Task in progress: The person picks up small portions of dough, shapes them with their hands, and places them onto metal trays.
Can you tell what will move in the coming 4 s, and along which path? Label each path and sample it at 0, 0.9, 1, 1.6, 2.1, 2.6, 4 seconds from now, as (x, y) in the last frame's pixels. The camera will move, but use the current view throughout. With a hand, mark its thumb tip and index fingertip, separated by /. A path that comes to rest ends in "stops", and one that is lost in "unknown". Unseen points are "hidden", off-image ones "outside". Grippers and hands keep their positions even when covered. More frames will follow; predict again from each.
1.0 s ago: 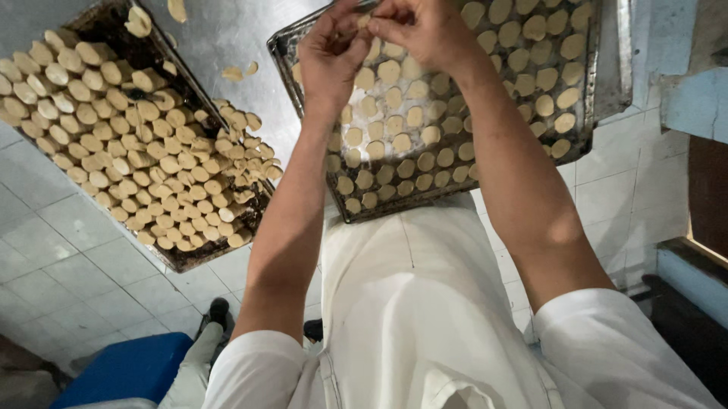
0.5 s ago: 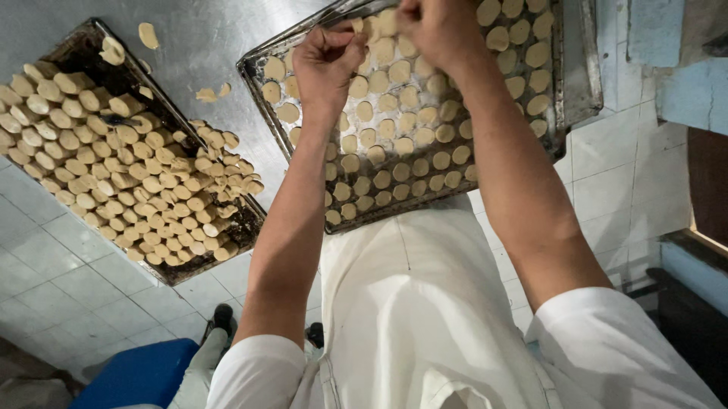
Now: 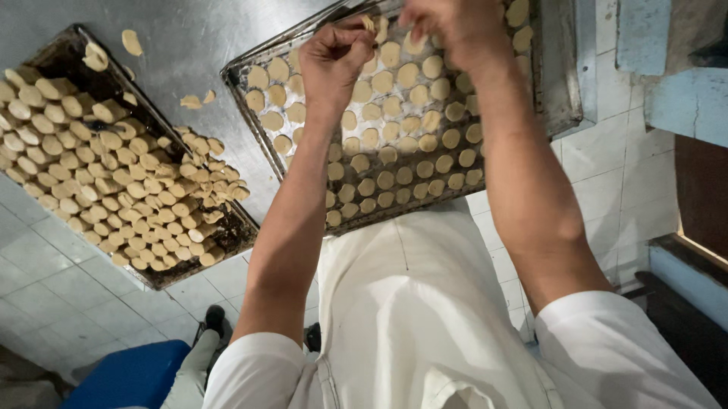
round dough slice: (370, 24) (429, 12) (436, 11) outside outside outside hidden
left hand: (365, 38)/(363, 40) (410, 29)/(408, 20) (407, 24)/(407, 17) (155, 23)/(149, 14) (84, 37)/(77, 14) outside outside/(430, 4)
right hand: (409, 2)/(406, 12) (441, 5)/(453, 9) outside outside (417, 52)/(424, 26) outside outside

